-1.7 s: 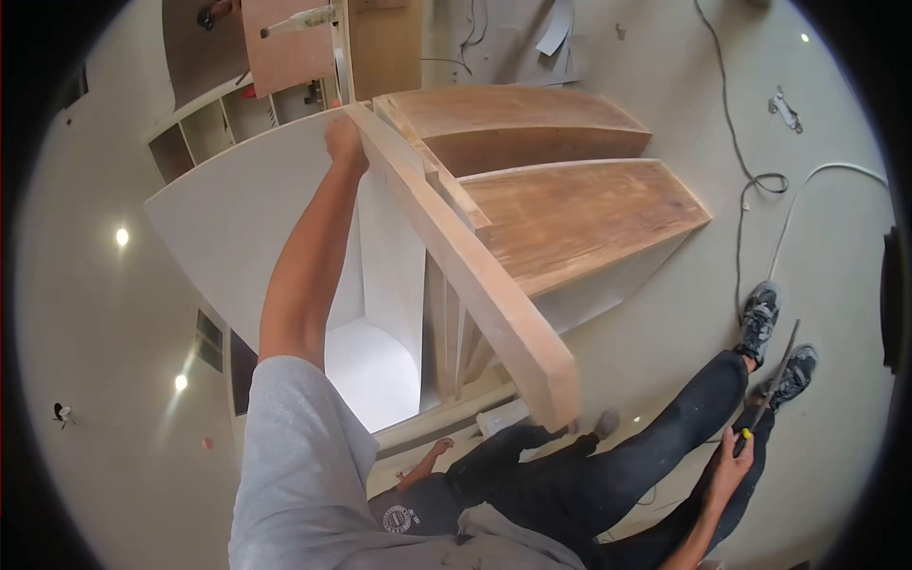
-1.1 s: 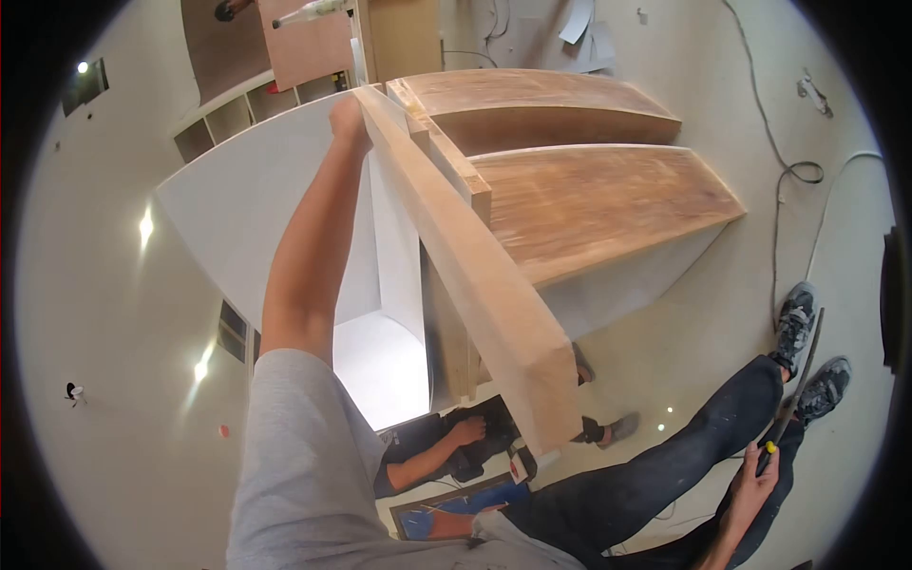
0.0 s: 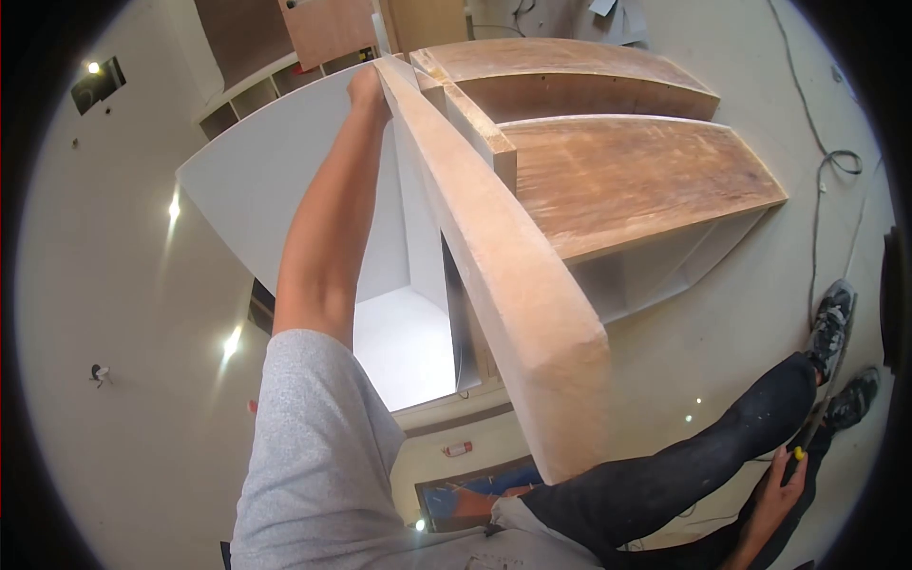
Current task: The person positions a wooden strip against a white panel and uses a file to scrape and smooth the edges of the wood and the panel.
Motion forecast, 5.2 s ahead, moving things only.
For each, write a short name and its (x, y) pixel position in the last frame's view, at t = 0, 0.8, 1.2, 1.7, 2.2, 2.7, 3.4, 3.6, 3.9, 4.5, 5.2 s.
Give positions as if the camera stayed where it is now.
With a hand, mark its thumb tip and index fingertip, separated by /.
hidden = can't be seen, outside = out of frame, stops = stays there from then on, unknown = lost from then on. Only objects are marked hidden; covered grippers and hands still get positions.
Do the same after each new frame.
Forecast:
long wooden strip: (477, 221) (560, 133) (553, 128) (541, 137) (544, 142) (521, 213) (430, 259) (461, 249) (460, 234) (460, 217) (501, 225)
metal file with yellow-black handle: (826, 392) hidden hidden (717, 216) (775, 136) (843, 289) (857, 382) (857, 354) (858, 332) (856, 337) (841, 329)
right hand: (785, 450)/(786, 447) (770, 491)/(774, 475) (812, 403)/(814, 440) (811, 357)/(838, 333) (834, 295)/(869, 324) (795, 369)/(795, 390) (825, 404)/(821, 407) (817, 402)/(812, 404) (816, 397)/(810, 410) (815, 398)/(811, 406) (804, 400)/(803, 406)

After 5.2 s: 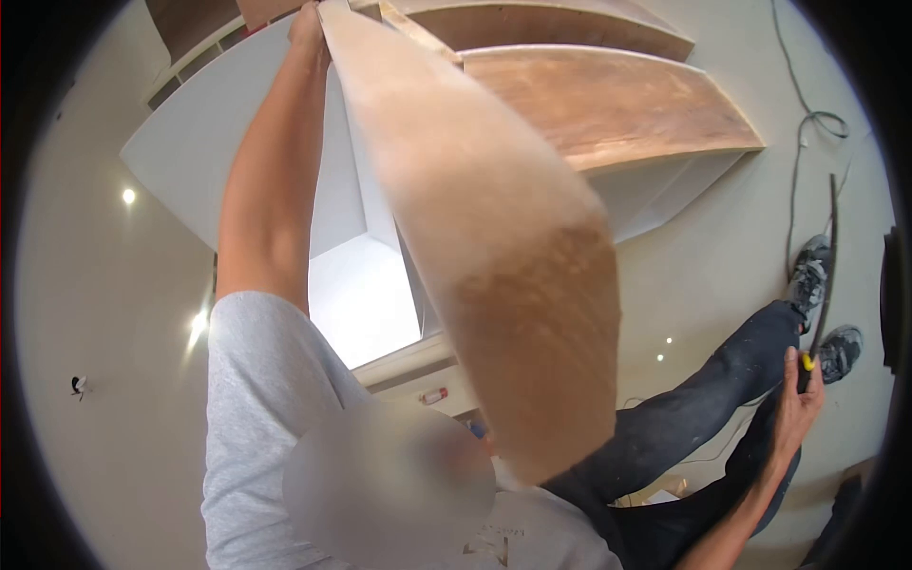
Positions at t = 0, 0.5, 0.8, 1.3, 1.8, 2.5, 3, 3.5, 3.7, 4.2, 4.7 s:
long wooden strip: (456, 164) (527, 67) (521, 56) (514, 47) (390, 13) (274, 42) (270, 43) (289, 34) (306, 15) (318, 7) (304, 18)
metal file with yellow-black handle: (829, 285) (812, 185) (752, 82) hidden hidden outside (265, 14) (272, 3) outside (275, 2) (267, 9)
left hand: (320, 1)/(337, 1) outside outside/(322, 1) outside/(321, 1) (289, 12)/(297, 14) (292, 22)/(289, 21) (289, 25)/(284, 26) (294, 21)/(293, 21) (314, 88)/(305, 95) (391, 274)/(385, 274) (391, 273)/(382, 274)
right hand: (791, 352)/(791, 359) (795, 337)/(810, 349) (835, 312)/(870, 341) unknown

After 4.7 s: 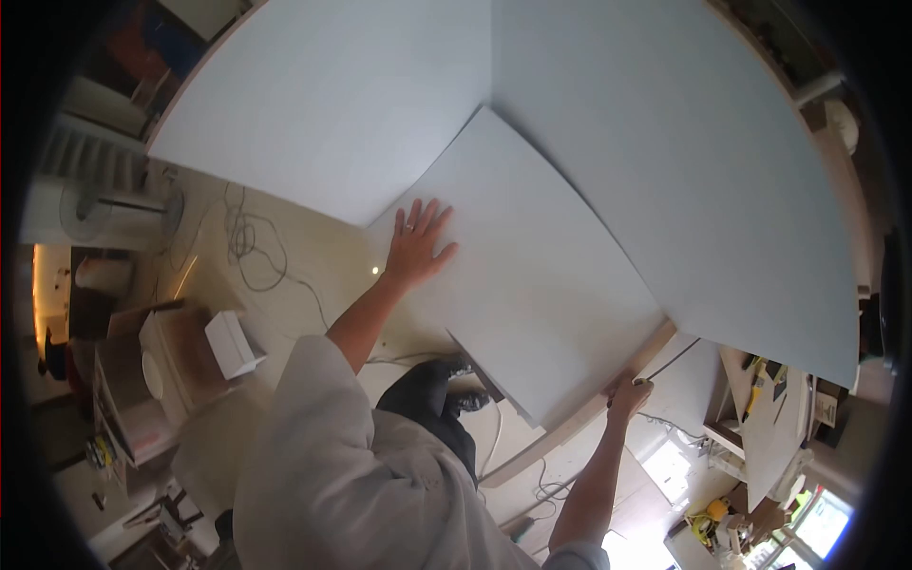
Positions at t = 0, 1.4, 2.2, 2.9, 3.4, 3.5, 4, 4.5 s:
long wooden strip: (587, 412) (594, 406) (611, 391) (610, 395) (600, 403) (596, 406) (599, 402) (621, 377)
metal file with yellow-black handle: (667, 365) (668, 366) (665, 364) (661, 390) (662, 419) (656, 434) (621, 451) (678, 382)
left hand: (453, 246)/(449, 209) (586, 247)/(578, 209) (630, 367)/(667, 340) (629, 368)/(670, 340) (631, 368)/(670, 336) stops
right hand: (630, 379)/(635, 381) (632, 372)/(635, 385) (632, 373)/(638, 383) (644, 404)/(644, 406) (644, 430)/(634, 433) (631, 444)/(624, 448) (596, 472)/(595, 470) (652, 407)/(666, 396)

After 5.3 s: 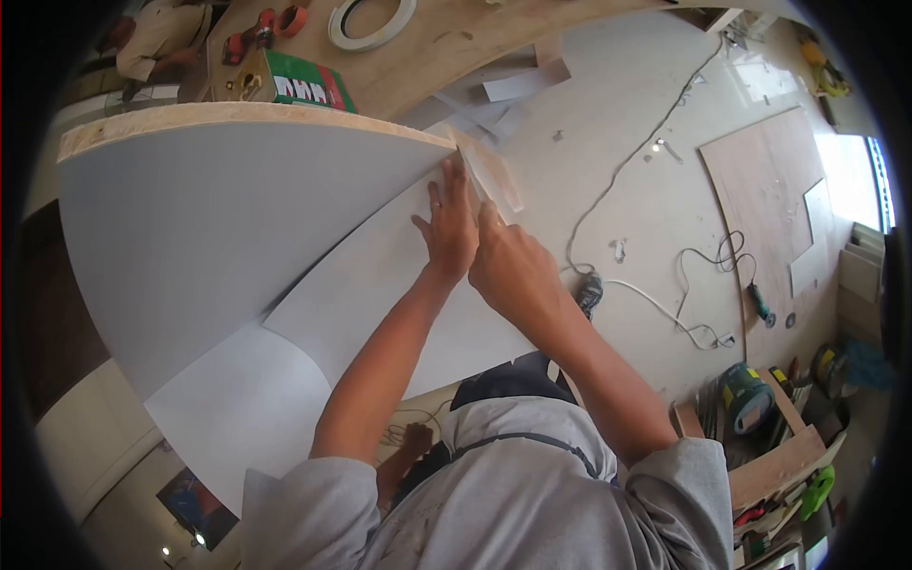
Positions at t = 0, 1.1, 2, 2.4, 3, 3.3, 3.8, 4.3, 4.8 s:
long wooden strip: (475, 207) (466, 175) (470, 174) (474, 188) (501, 209) (505, 212) (510, 230) (511, 235) (521, 246)
metal file with yellow-black handle: (476, 188) (472, 165) (484, 170) (485, 170) (470, 156) (472, 159) (484, 183) (487, 185) (494, 197)
right hand: (489, 251)/(493, 218) (469, 209)/(478, 181) (482, 226)/(490, 197) (482, 234)/(495, 197) (475, 219)/(482, 182) (476, 222)/(486, 198) (484, 239)/(498, 194) (479, 228)/(495, 193) (488, 264)/(497, 223)

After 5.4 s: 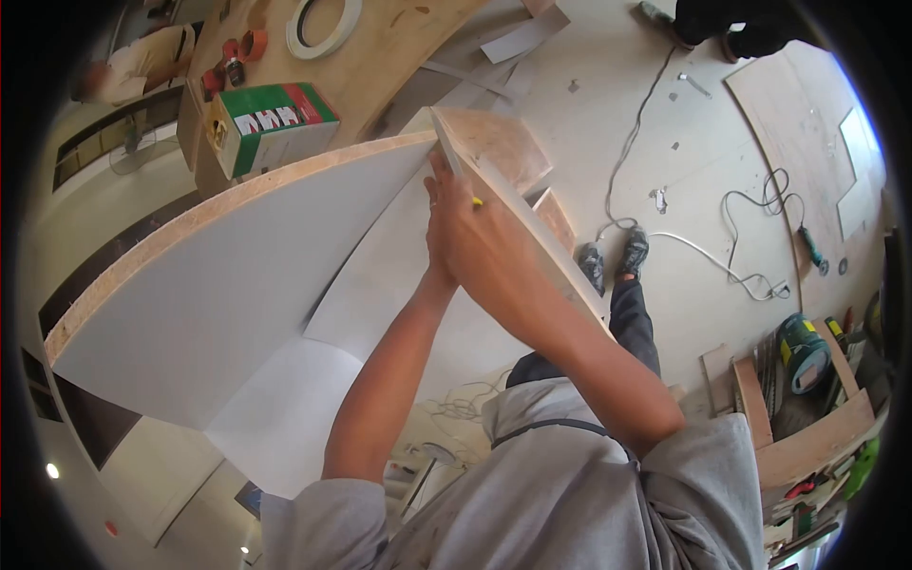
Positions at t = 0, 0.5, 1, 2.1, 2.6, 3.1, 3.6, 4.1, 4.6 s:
long wooden strip: (524, 225) (529, 235) (531, 239) (496, 193) (511, 207) (537, 246) (500, 202) (541, 248) (539, 244)
metal file with yellow-black handle: (452, 157) (488, 207) (490, 202) (503, 182) (493, 177) (493, 191) (508, 187) (505, 198) (502, 193)
right hand: (471, 240)/(460, 178) (524, 304)/(522, 228) (520, 299)/(521, 235) (521, 231)/(516, 185) (507, 246)/(505, 198) (515, 269)/(514, 223) (519, 258)/(519, 201) (519, 279)/(519, 227) (519, 272)/(517, 216)

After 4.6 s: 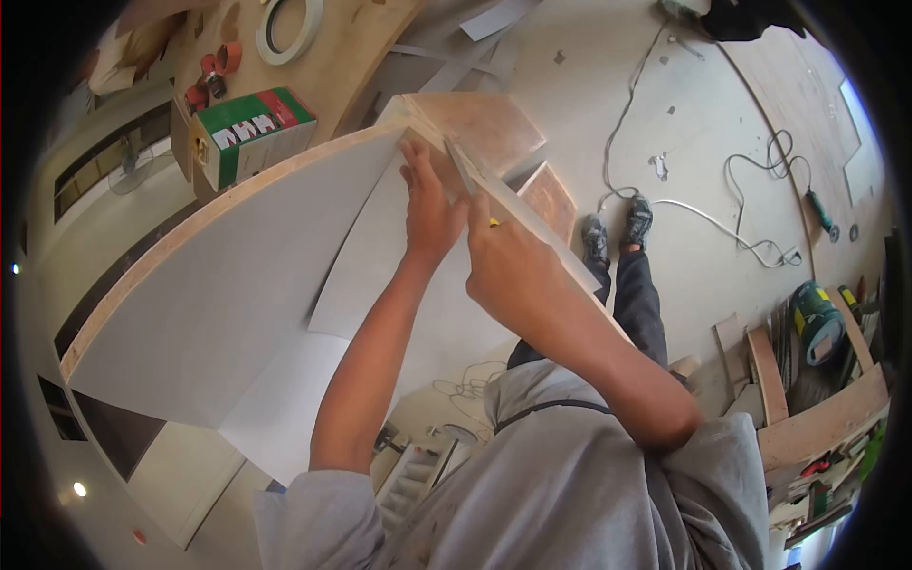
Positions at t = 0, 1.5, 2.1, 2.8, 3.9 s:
long wooden strip: (519, 221) (528, 239) (485, 191) (517, 221) (520, 234)
metal file with yellow-black handle: (466, 174) (491, 216) (484, 181) (482, 190) (557, 260)
left hand: (481, 192)/(416, 145) (480, 198)/(417, 145) (475, 188)/(415, 133) (479, 198)/(417, 142) (482, 196)/(444, 165)
right hand: (490, 252)/(484, 196) (528, 322)/(524, 252) (505, 254)/(498, 199) (511, 275)/(506, 214) (573, 314)/(586, 269)

